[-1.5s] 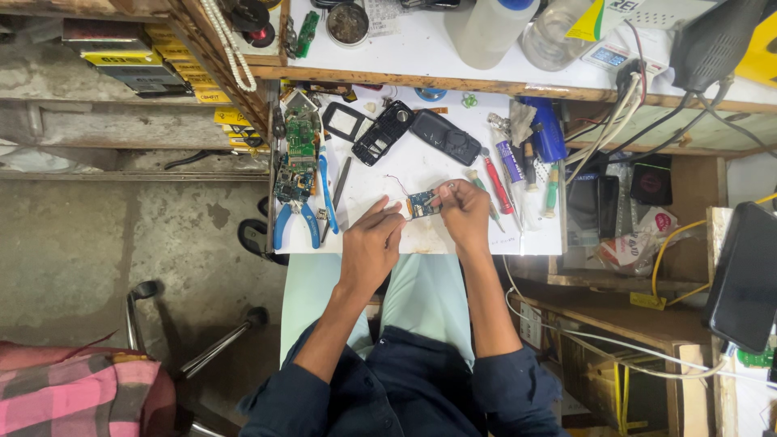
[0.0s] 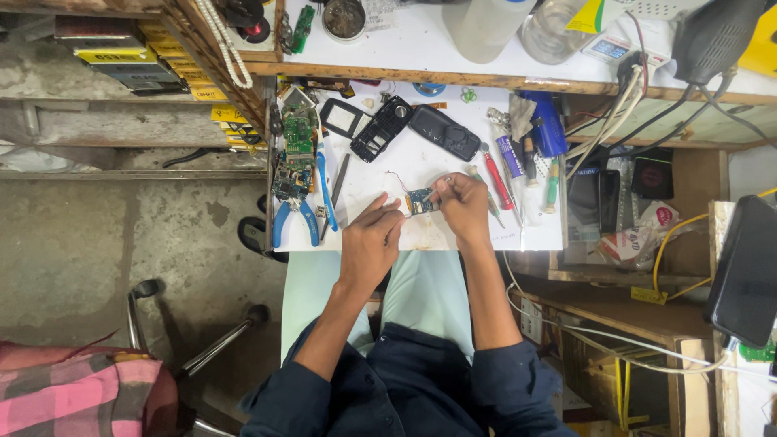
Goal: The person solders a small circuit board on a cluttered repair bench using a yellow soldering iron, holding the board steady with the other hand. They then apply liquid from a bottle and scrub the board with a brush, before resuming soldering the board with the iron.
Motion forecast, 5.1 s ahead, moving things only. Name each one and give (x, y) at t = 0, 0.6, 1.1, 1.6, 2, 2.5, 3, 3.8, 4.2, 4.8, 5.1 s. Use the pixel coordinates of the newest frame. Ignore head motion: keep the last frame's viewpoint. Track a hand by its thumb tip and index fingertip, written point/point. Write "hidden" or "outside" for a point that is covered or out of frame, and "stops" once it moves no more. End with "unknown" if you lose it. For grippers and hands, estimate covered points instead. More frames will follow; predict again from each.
thin silver screwdriver: (432, 194) (431, 194) (431, 194) (430, 195) (431, 194) (436, 188) (410, 56) (389, 57) stops
left hand: (398, 221)/(400, 215) (398, 221)/(399, 216) (398, 221)/(399, 216) (398, 221)/(399, 215) (397, 222)/(399, 215) (396, 221)/(398, 216) (393, 221)/(396, 214) (391, 220)/(393, 216) (393, 224)/(393, 218) (388, 211)/(383, 183) (400, 199)/(382, 176)
right hand: (436, 175)/(428, 181) (436, 173)/(429, 178) (433, 175)/(427, 182) (434, 175)/(428, 183) (432, 178)/(426, 186) (442, 170)/(435, 175) (418, 72)/(421, 66) (451, 184)/(453, 183) (435, 230)/(432, 208) (420, 222)/(424, 191) (417, 224)/(430, 203)

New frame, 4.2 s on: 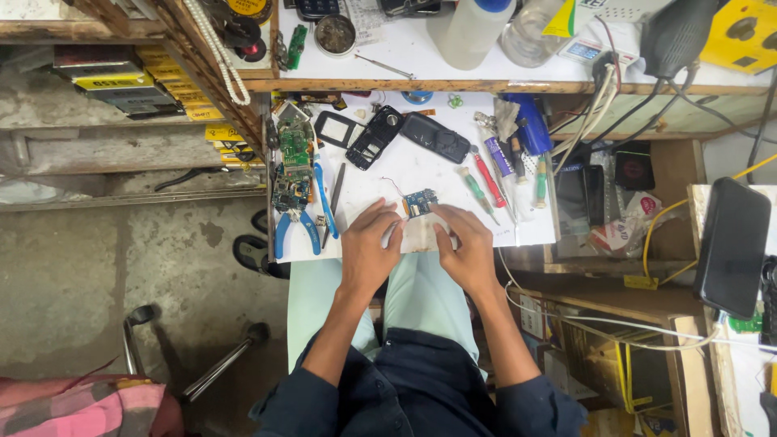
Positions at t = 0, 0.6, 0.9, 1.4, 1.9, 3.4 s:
left hand: (398, 225)/(397, 219) (391, 212)/(384, 186) (402, 201)/(382, 180) (410, 190)/(404, 176) (413, 227)/(414, 195) (412, 229)/(412, 187)
right hand: (438, 227)/(434, 206) (423, 221)/(425, 191) (420, 223)/(432, 202) (423, 229)/(419, 217) stops

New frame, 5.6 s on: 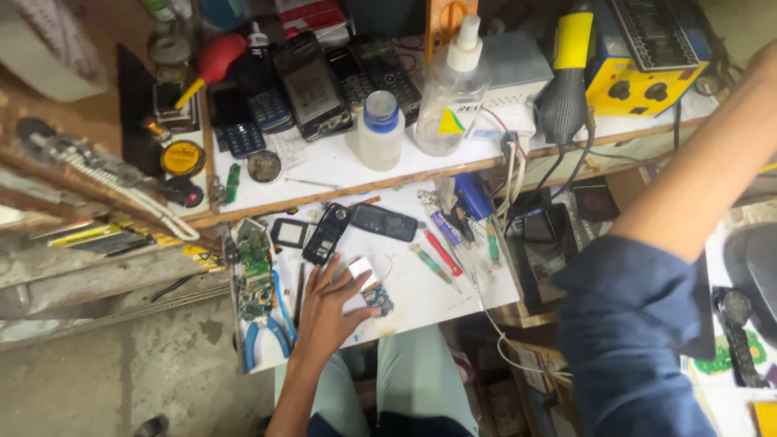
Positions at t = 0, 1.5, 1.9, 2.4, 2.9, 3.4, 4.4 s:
yellow soldering iron: hidden (499, 335) (484, 308) (467, 312) (447, 316) (444, 319) (432, 334)

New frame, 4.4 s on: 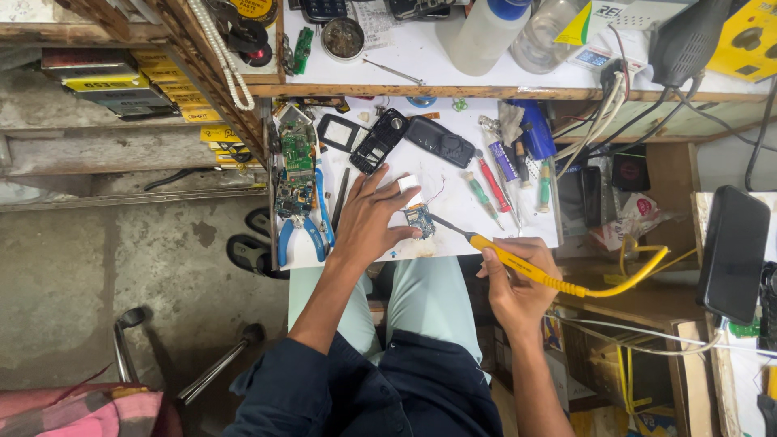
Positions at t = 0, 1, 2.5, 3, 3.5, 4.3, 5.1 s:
yellow soldering iron: (500, 254) (496, 255) (492, 256) (488, 258) (490, 259) (487, 257) (482, 261)
right hand: (486, 249)/(495, 243) (482, 249)/(489, 244) (477, 249)/(488, 246) (472, 248)/(482, 247) (477, 250)/(486, 250) (475, 250)/(485, 247) (470, 253)/(480, 253)

